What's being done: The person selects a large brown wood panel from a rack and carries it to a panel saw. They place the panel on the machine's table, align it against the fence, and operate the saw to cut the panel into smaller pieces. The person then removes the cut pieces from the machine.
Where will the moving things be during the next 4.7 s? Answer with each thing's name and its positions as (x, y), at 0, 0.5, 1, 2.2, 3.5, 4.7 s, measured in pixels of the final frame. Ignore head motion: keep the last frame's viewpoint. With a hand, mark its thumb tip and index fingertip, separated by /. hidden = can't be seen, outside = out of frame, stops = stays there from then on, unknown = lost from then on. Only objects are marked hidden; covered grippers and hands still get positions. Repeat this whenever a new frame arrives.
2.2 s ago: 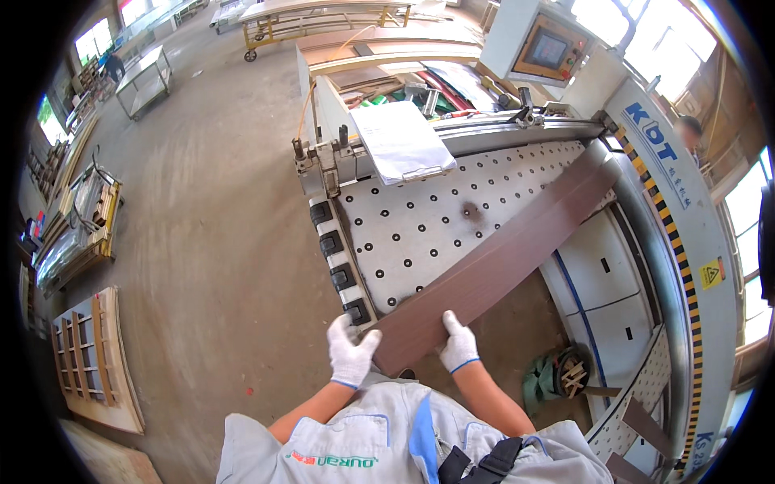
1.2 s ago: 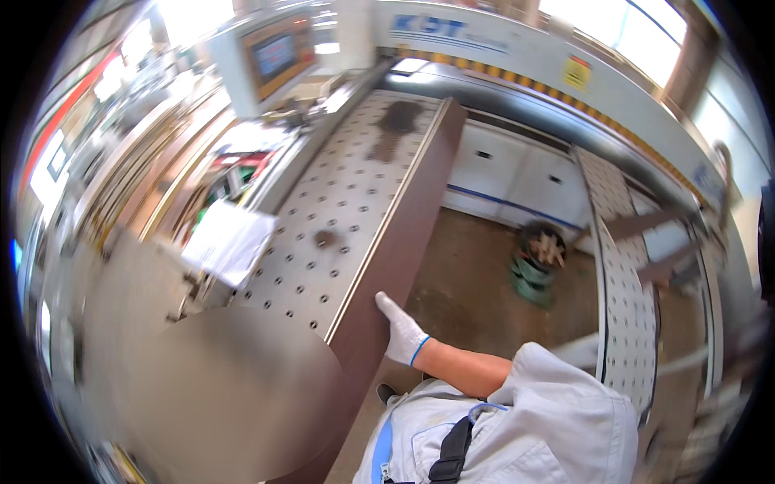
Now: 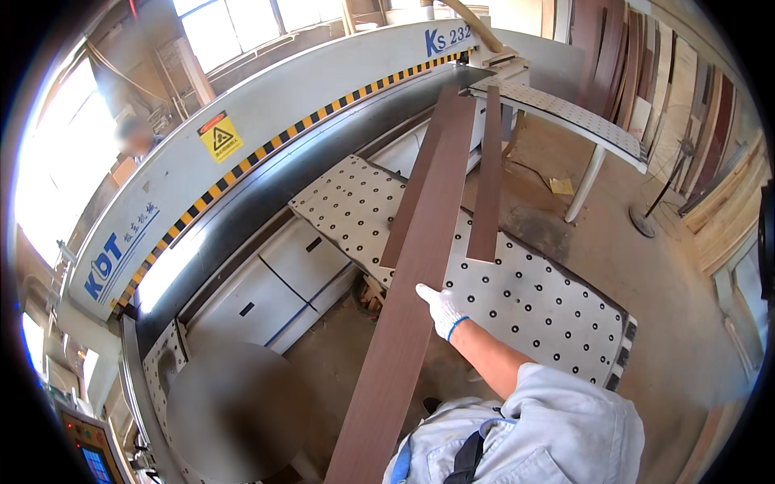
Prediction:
pair of long brown wood strips: (418, 278) (403, 250) (430, 132) (430, 132) (430, 132) hidden
left hand: outside (328, 418)/(332, 416) (362, 334)/(355, 330) outside outside outside
right hand: (419, 285)/(420, 290) (408, 263)/(410, 268) (412, 264)/(422, 257) (205, 389)/(209, 382) (182, 327)/(186, 328) (181, 326)/(166, 341)

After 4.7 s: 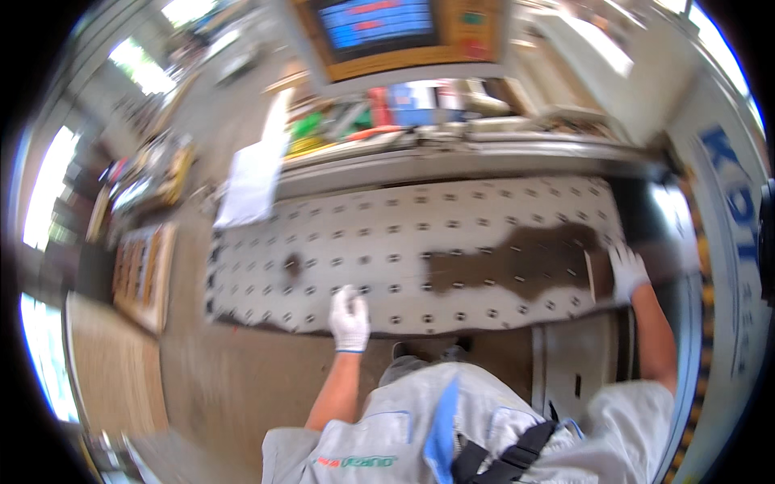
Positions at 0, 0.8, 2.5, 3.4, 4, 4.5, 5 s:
long brown wood strip: (654, 260) (432, 298) (308, 279) (324, 266) (321, 267) (342, 256) (408, 244)
left hand: (357, 298)/(348, 287) (260, 335)/(250, 326) (212, 276)/(216, 287) (228, 261)/(225, 254) (227, 260)/(225, 254) (227, 253)/(227, 249) (234, 251)/(232, 246)
right hand: (617, 293)/(612, 247) (314, 320)/(312, 278) (348, 274)/(385, 268) (373, 254)/(412, 247) (372, 261)/(405, 253) (364, 254)/(398, 244) (444, 292)/(432, 294)

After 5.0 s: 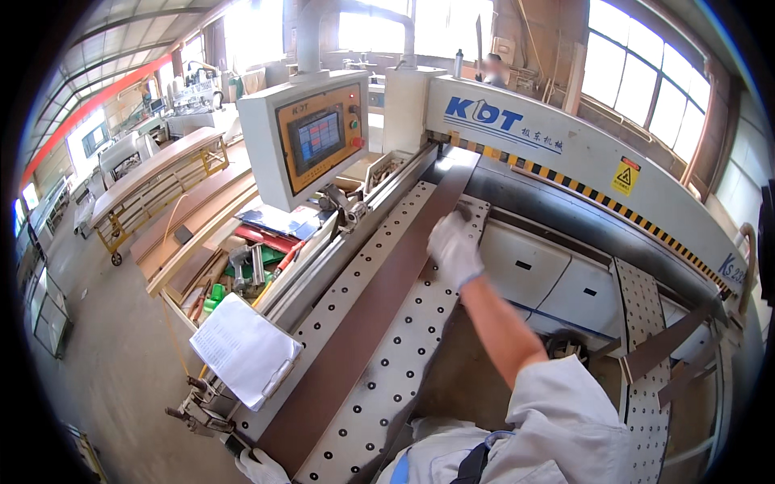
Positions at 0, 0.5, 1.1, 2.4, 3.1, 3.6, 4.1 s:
long brown wood strip: (387, 284) (354, 336) (343, 346) (350, 333) (391, 280) (405, 274) (403, 272)
long brown wood strip: hidden hidden hidden hidden hidden (467, 167) (446, 197)
left hand: (259, 444)/(249, 446) (254, 447)/(245, 448) (329, 426)/(284, 407) (342, 400)/(297, 383) (331, 412)/(289, 395) (332, 411)/(289, 390) (327, 414)/(288, 395)
right hand: (458, 225)/(455, 234) (560, 80)/(525, 74) (509, 101)/(490, 101) (532, 115)/(510, 119) (525, 150)/(503, 156) (522, 185)/(513, 193) (423, 248)/(433, 251)

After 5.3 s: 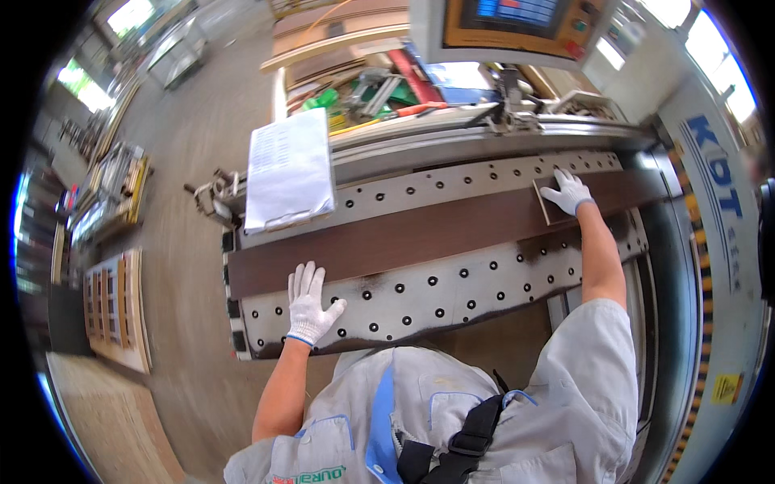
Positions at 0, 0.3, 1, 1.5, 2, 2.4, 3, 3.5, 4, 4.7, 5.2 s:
long brown wood strip: (442, 230) (442, 230) (442, 230) (442, 230) (395, 264) (410, 254) (381, 283) (370, 280) (388, 255) (384, 245) (422, 219)
long brown wood strip: (612, 191) (560, 207) (539, 265) (453, 306) (439, 298) (440, 293) (440, 302) (416, 312) (412, 298) (394, 299) (426, 276)
left hand: (339, 303)/(319, 269) (342, 300)/(316, 268) (405, 324)/(409, 274) (253, 365)/(249, 326) (267, 308)/(255, 267) (269, 297)/(255, 252) (225, 319)/(213, 293) (250, 319)/(233, 282) (225, 290)/(224, 280) (247, 282)/(242, 276) (239, 212)/(238, 217)
right hand: (541, 191)/(554, 170) (453, 222)/(468, 207) (457, 257)/(471, 244) (302, 337)/(304, 315) (462, 287)/(495, 284) (447, 286)/(485, 284) (425, 302)/(465, 299) (443, 292)/(483, 292) (429, 274)/(469, 274) (449, 261)/(487, 254) (447, 251)/(487, 244)

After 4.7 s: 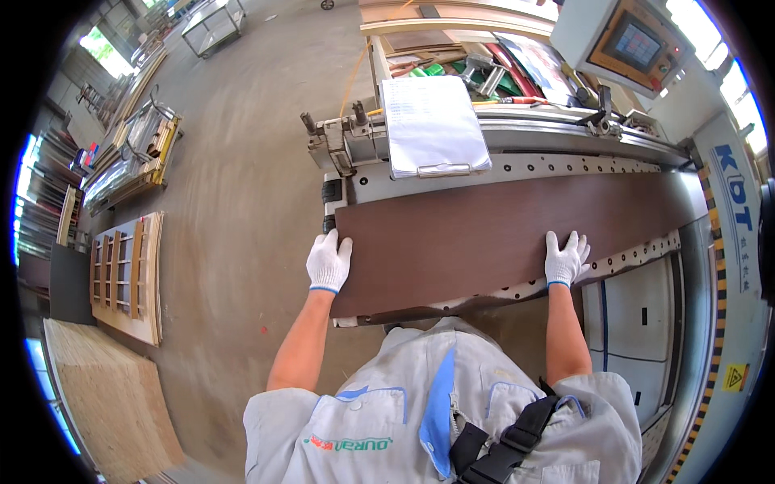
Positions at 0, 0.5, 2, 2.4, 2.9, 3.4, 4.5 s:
long brown wood strip: (509, 212) (515, 201) (527, 177) (528, 177) (531, 173) (523, 185) (523, 185)
long brown wood strip: (509, 264) (516, 249) (507, 215) (509, 216) (532, 216) (539, 220) (539, 220)
left hand: (347, 239)/(337, 233) (343, 163)/(335, 170) (357, 239)/(333, 220) (360, 237)/(337, 217) (362, 236)/(337, 214) (507, 238)/(498, 193) (437, 144)/(421, 128)
right hand: (550, 234)/(575, 233) (548, 226)/(575, 224) (561, 203)/(582, 205) (563, 204)/(583, 205) (556, 205)/(574, 206) (568, 211)/(586, 208) (606, 214)/(623, 219)

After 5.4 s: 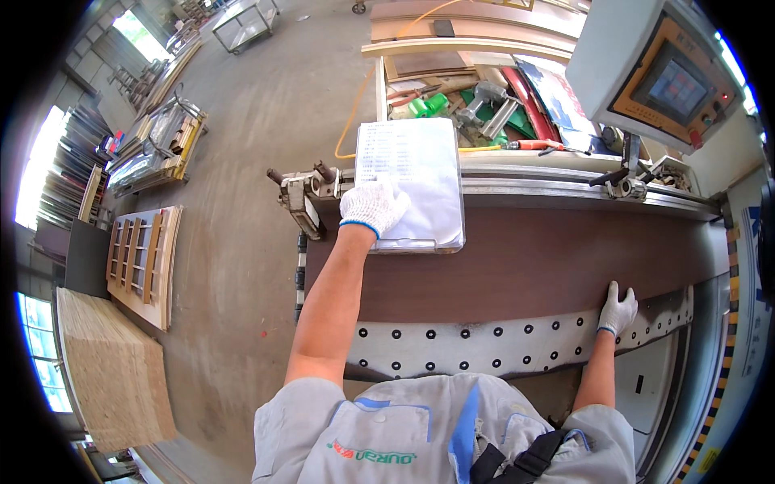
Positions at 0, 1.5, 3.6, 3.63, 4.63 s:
left hand: (403, 197)/(380, 188) (387, 191)/(369, 178) (371, 290)/(361, 259) (376, 285)/(364, 253) (308, 251)/(306, 242)
right hand: (614, 283)/(632, 288) (634, 200)/(635, 194) (425, 272)/(459, 244) (425, 272)/(459, 244) unknown

